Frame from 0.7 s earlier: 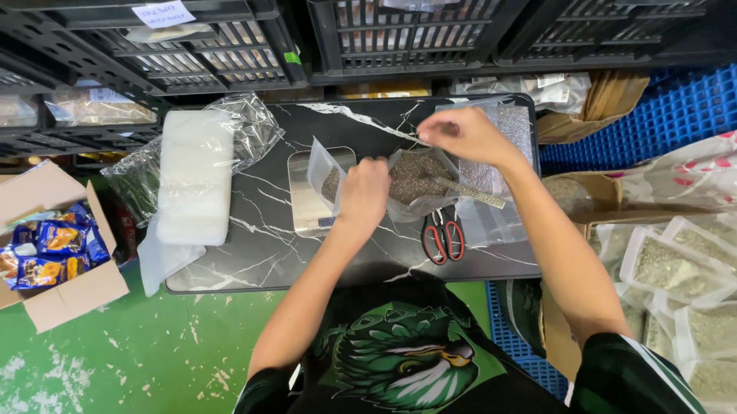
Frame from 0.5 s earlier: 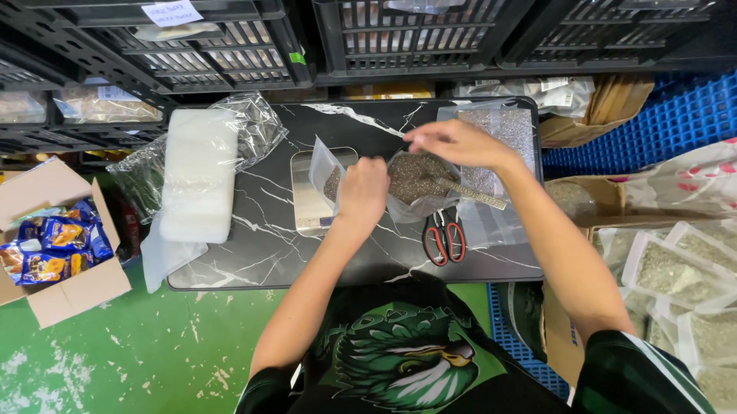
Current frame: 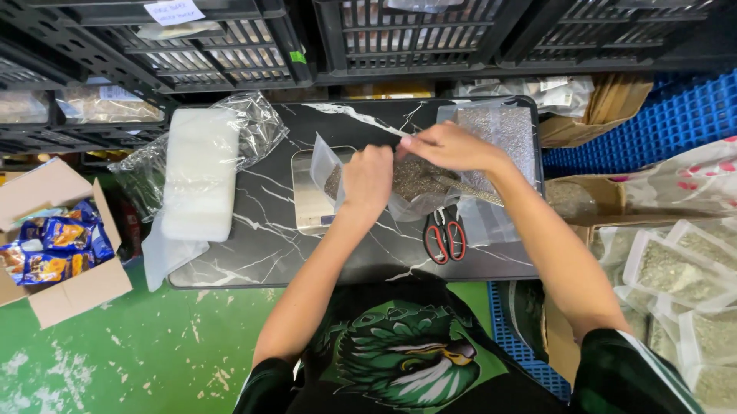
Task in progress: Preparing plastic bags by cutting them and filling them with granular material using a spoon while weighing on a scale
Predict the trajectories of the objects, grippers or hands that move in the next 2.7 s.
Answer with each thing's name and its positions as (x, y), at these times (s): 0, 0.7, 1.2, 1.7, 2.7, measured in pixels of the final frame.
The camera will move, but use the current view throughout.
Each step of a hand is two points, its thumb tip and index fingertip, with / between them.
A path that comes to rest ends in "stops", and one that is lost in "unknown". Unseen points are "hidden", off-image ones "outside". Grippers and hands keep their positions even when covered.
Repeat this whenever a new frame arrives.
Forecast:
left hand: (377, 157)/(383, 162) (377, 158)/(380, 159) (380, 154)/(385, 157) (380, 149)/(383, 151) (423, 143)/(425, 143)
right hand: (403, 139)/(403, 144) (398, 157)/(389, 139) (393, 178)/(387, 158) (411, 146)/(408, 145) (452, 161)/(445, 108)

